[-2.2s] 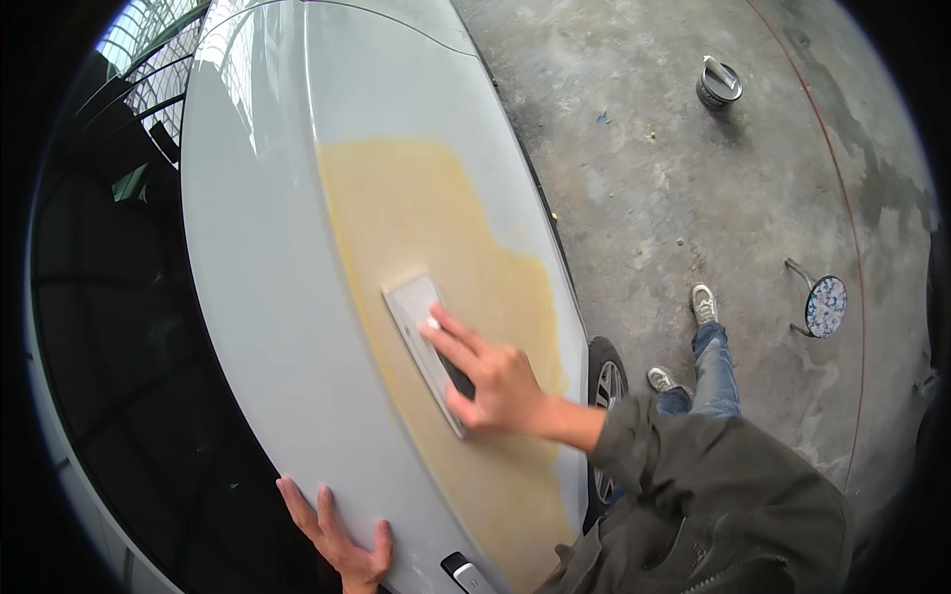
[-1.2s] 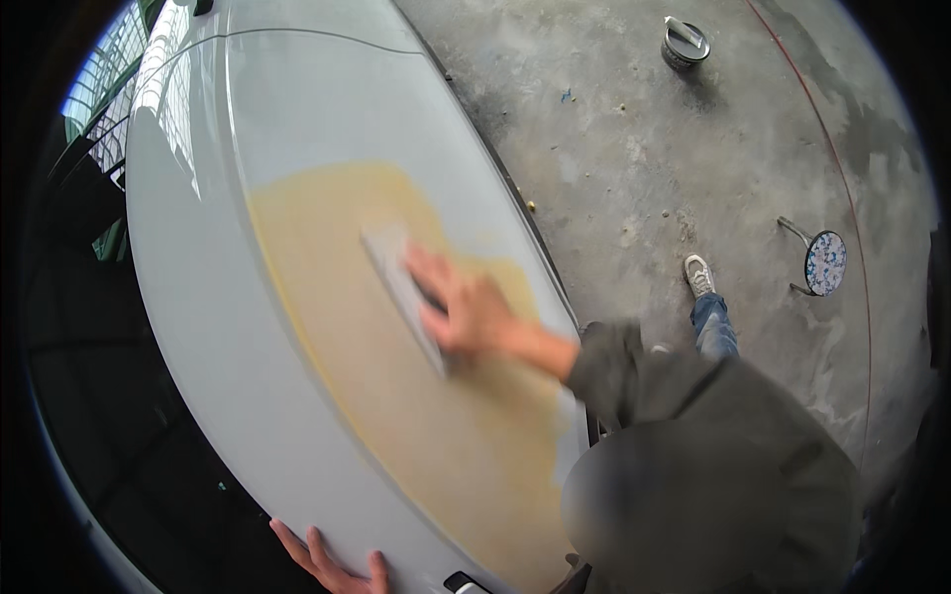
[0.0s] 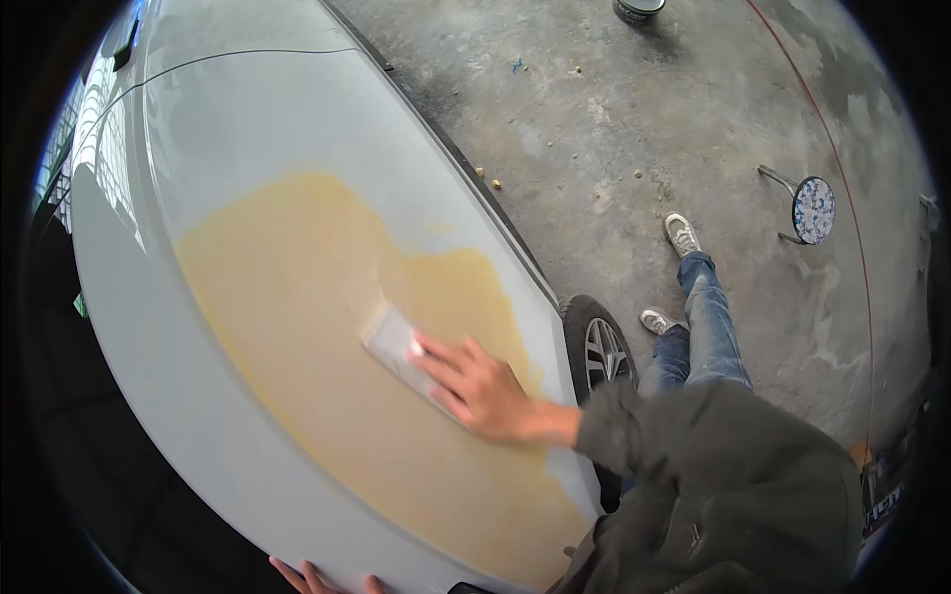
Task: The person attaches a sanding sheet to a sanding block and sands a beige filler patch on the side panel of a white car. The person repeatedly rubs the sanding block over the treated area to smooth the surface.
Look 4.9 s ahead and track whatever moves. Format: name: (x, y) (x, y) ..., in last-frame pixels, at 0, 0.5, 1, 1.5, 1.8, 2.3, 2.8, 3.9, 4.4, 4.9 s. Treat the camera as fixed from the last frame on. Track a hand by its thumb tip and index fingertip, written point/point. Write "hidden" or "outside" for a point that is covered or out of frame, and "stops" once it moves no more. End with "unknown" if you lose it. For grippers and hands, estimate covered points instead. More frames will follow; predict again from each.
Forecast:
white sanding block with black handle: (423, 364) (431, 342) (401, 251) (386, 275) (375, 230) (389, 335) (356, 283) (370, 363) (357, 265) (368, 229)
right hand: (428, 368)/(406, 333) (439, 351)/(417, 319) (411, 272)/(394, 238) (390, 273)/(372, 238) (380, 253)/(363, 218) (387, 332)/(365, 298) (370, 295)/(338, 263) (385, 369)/(349, 347) (370, 294)/(341, 265) (378, 265)/(351, 231)

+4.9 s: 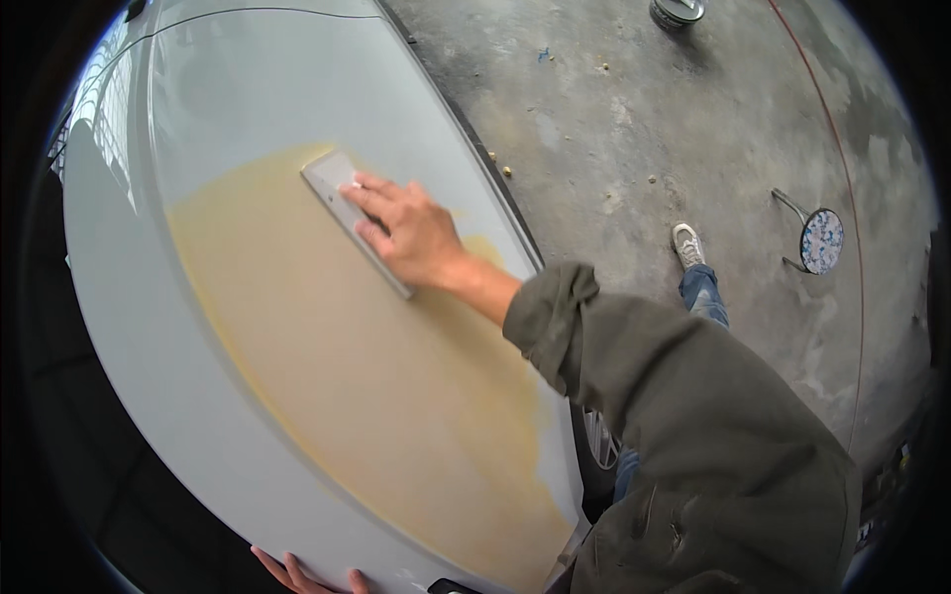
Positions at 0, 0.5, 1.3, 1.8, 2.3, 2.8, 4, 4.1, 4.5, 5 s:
white sanding block with black handle: (366, 221) (395, 316) (320, 260) (342, 385) (439, 502) (420, 500) (325, 281) (360, 369) (396, 265) (426, 332)
left hand: (357, 570)/(284, 555) (356, 574)/(283, 557) (355, 571)/(285, 551) (352, 565)/(288, 548) (341, 554)/(277, 540) (341, 557)/(276, 545) (346, 578)/(270, 556) (343, 576)/(267, 551) stops
right hand: (373, 258)/(348, 223) (394, 323)/(370, 287) (330, 287)/(311, 232) (341, 408)/(315, 342) (449, 506)/(412, 467) (435, 508)/(386, 470) (343, 325)/(306, 251) (383, 390)/(341, 319) (401, 287)/(383, 231) (432, 343)/(417, 293)

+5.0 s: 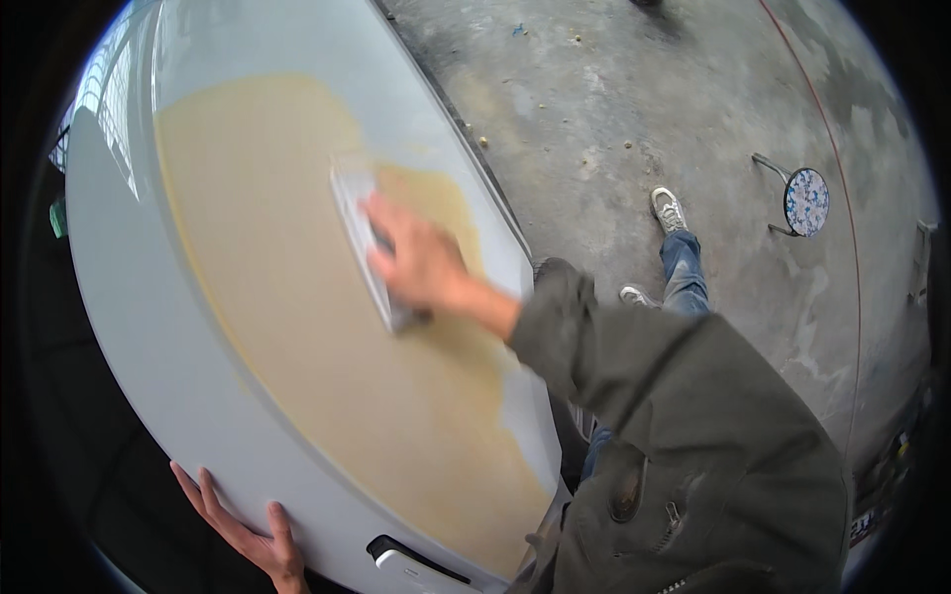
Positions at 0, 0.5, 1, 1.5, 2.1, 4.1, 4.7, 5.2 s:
white sanding block with black handle: (377, 247) (413, 322) (400, 334) (356, 226) (311, 170) (234, 247) (244, 282) (274, 209)
left hand: (270, 502)/(195, 466) (277, 506)/(203, 474) (279, 516)/(200, 482) (294, 518)/(217, 490) (319, 519)/(243, 499) unknown
right hand: (382, 256)/(371, 209) (412, 316)/(396, 269) (406, 343)/(380, 294) (364, 243)/(344, 200) (319, 193)/(304, 155) (228, 245)/(215, 196) (243, 286)/(228, 243) (272, 207)/(252, 164)

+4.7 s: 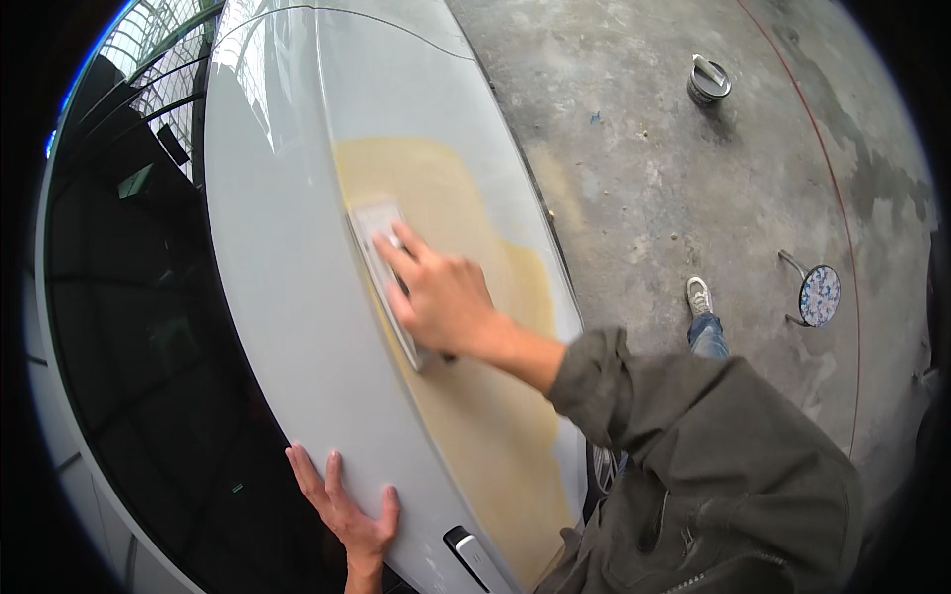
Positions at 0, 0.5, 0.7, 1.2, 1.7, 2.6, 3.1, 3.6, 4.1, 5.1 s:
white sanding block with black handle: (398, 284) (426, 236) (432, 273) (462, 314) (476, 305) (460, 299) (459, 342) (511, 425) (683, 357) (668, 472)
left hand: (384, 490)/(332, 450) (382, 493)/(327, 456) (377, 493)/(320, 458) (378, 488)/(316, 452) (374, 489)/(314, 452) (381, 513)/(315, 476) (378, 511)/(314, 473) (384, 484)/(346, 443) (412, 189)/(379, 145) (509, 433)/(475, 402)
right hand: (401, 286)/(388, 249) (426, 234)/(413, 194) (429, 278)/(417, 234) (463, 335)/(448, 291) (476, 319)/(466, 279) (467, 318)/(450, 271) (473, 369)/(444, 326) (522, 442)/(499, 412) (685, 359)/(682, 328) (674, 472)/(671, 445)

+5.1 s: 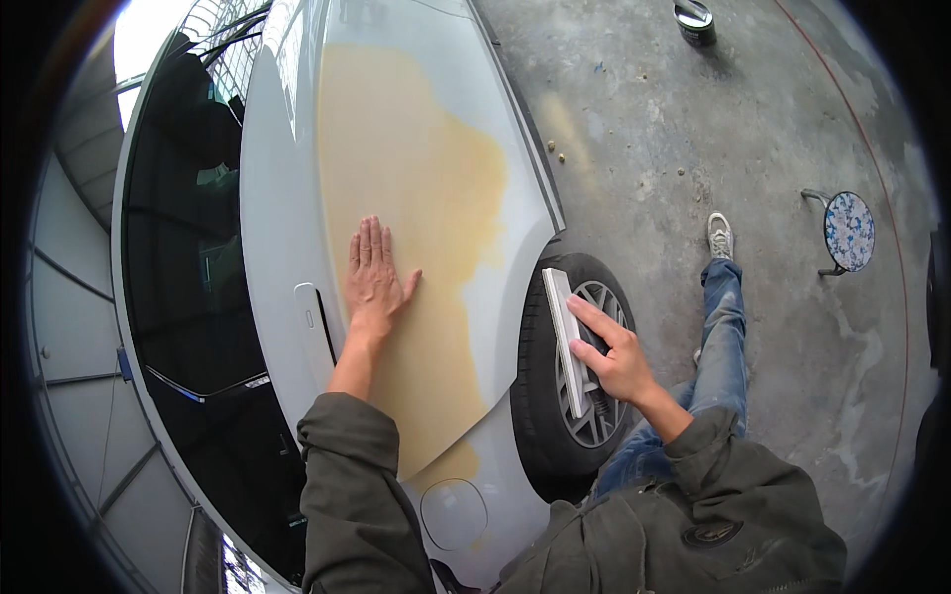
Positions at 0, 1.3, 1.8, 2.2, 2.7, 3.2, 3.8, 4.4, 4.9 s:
white sanding block with black handle: (569, 342) (705, 288) (552, 295) (416, 290) (387, 211) (369, 208) (370, 201) (409, 176) (447, 140)
left hand: (415, 270)/(381, 226) (542, 288)/(512, 263) (347, 394)/(333, 376) (300, 298)/(277, 274) (319, 294)/(295, 257) (312, 299)/(288, 261) (312, 306)/(290, 266) (315, 333)/(296, 298) (340, 403)/(312, 370)
right hand: (577, 344)/(573, 304) (711, 280)/(705, 243) (551, 275)/(541, 284) (419, 301)/(418, 260) (392, 220)/(382, 185) (377, 218)/(364, 183) (377, 211)/(367, 176) (416, 185)/(414, 152) (447, 142)/(453, 121)

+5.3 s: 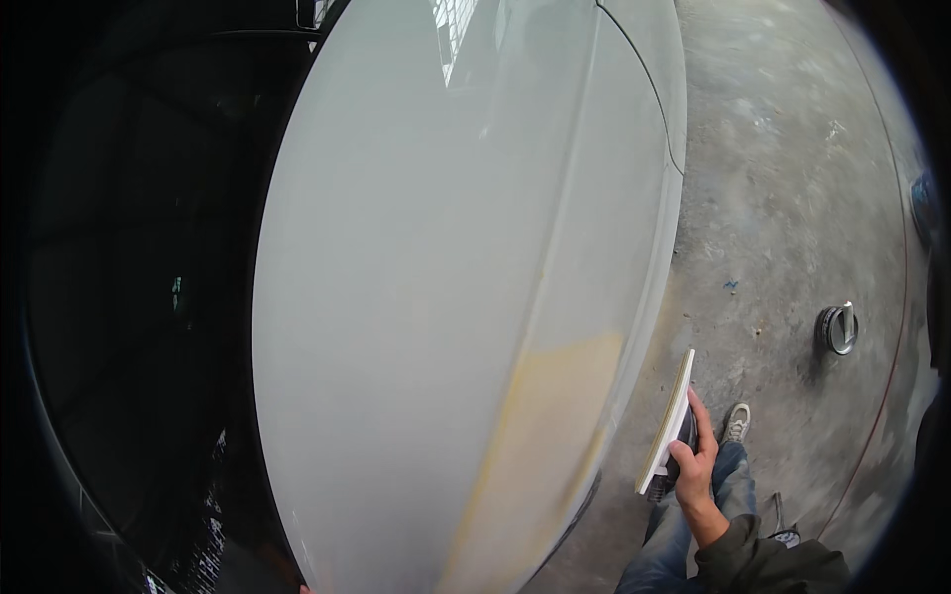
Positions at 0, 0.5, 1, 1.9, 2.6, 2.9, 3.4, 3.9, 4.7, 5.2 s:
white sanding block with black handle: (670, 425) (662, 436) (609, 439) (647, 320) (621, 348) (672, 241) (667, 252) (691, 236) (614, 377) (615, 390)
left hand: outside outside/(312, 581) (468, 402)/(483, 323) (444, 440)/(464, 359) (423, 440)/(438, 358) (424, 448)/(436, 367) (421, 449)/(423, 365) (417, 454)/(411, 378) (401, 467)/(382, 388) (401, 462)/(377, 380)
right hand: (676, 447)/(689, 392) (666, 453)/(681, 406) (604, 458)/(631, 413) (647, 334)/(674, 275) (610, 379)/(640, 316) (680, 247)/(695, 203) (674, 261)/(687, 221) (698, 240)/(708, 207) (607, 400)/(634, 352) (602, 406)/(620, 375)

